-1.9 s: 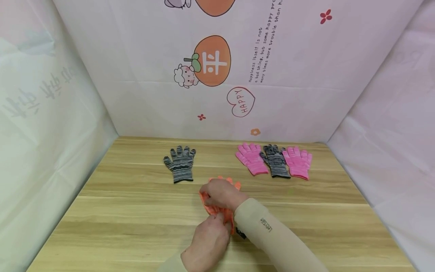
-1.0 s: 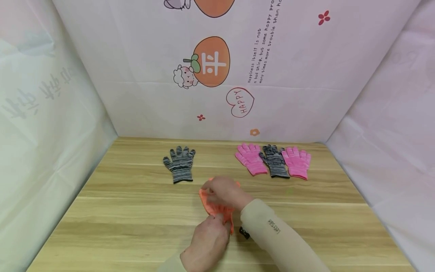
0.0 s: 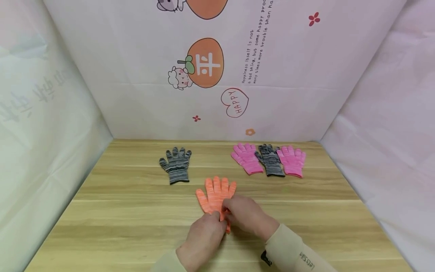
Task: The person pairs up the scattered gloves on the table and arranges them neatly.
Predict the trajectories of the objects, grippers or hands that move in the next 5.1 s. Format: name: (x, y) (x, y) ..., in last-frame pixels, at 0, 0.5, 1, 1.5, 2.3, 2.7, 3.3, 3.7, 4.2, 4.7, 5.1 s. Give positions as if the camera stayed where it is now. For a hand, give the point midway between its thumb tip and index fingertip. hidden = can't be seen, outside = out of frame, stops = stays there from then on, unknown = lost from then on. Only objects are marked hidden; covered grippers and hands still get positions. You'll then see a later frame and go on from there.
left hand: (225, 229) (225, 228) (225, 228) (222, 230) (218, 229) (217, 229) (215, 227) (204, 207) (182, 185) (171, 178) (169, 177)
right hand: (230, 214) (231, 217) (232, 217) (232, 217) (228, 223) stops

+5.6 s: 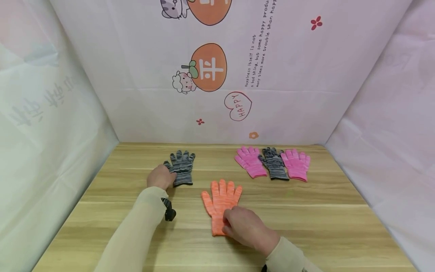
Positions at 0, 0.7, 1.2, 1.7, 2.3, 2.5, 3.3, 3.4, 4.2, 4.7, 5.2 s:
grey striped knit glove: (181, 168) (182, 169) (182, 169) (181, 168) (180, 169) (180, 170) (178, 171) (178, 171) (179, 177) (178, 186) (180, 197)
left hand: (176, 180) (179, 180) (177, 175) (179, 175) (179, 171) (179, 170) (179, 168) (179, 168) (180, 171) (180, 179) (180, 191)

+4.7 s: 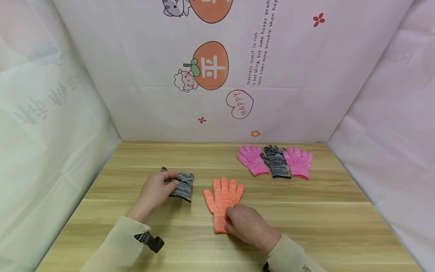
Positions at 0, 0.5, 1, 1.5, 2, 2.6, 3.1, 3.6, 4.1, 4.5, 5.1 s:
grey striped knit glove: (181, 184) (182, 194) (183, 202) (183, 204) (183, 204) stops
left hand: (182, 177) (183, 189) (185, 203) (185, 210) (183, 212) (191, 215) (191, 219) stops

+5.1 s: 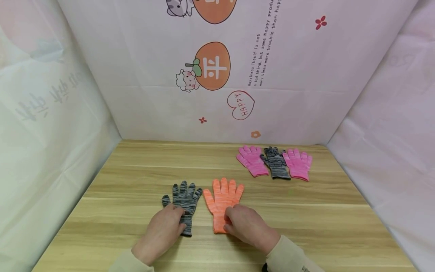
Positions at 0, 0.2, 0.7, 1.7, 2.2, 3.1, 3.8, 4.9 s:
right hand: (230, 226) (231, 225) (231, 226) (255, 186) (274, 176) (286, 173) stops

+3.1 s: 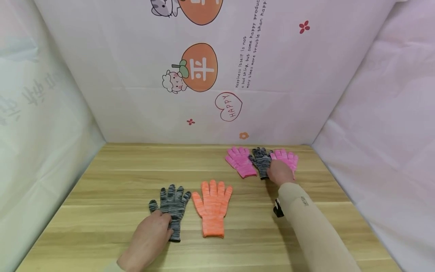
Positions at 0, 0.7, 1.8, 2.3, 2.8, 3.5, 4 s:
grey striped knit glove: (263, 163) (262, 163) (261, 163) (260, 163) (259, 164) (259, 163) (252, 157)
right hand: (274, 173) (275, 171) (273, 174) (271, 167) (268, 163) (266, 154) (261, 149)

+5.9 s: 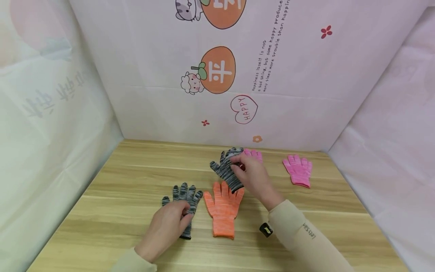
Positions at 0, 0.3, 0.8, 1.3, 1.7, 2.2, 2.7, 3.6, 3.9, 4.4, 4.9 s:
grey striped knit glove: (230, 169) (222, 173) (208, 180) (202, 189) (193, 191) (185, 193) (181, 198) (179, 207) stops
left hand: (195, 213) (201, 205) (203, 191) (194, 187) (187, 186) (186, 186) (181, 192) (179, 205) (179, 207) (175, 210) (171, 208)
right hand: (235, 164) (227, 167) (214, 174) (207, 180) (204, 183) (196, 187) (191, 192) (187, 205) (188, 206) (187, 207) (186, 203)

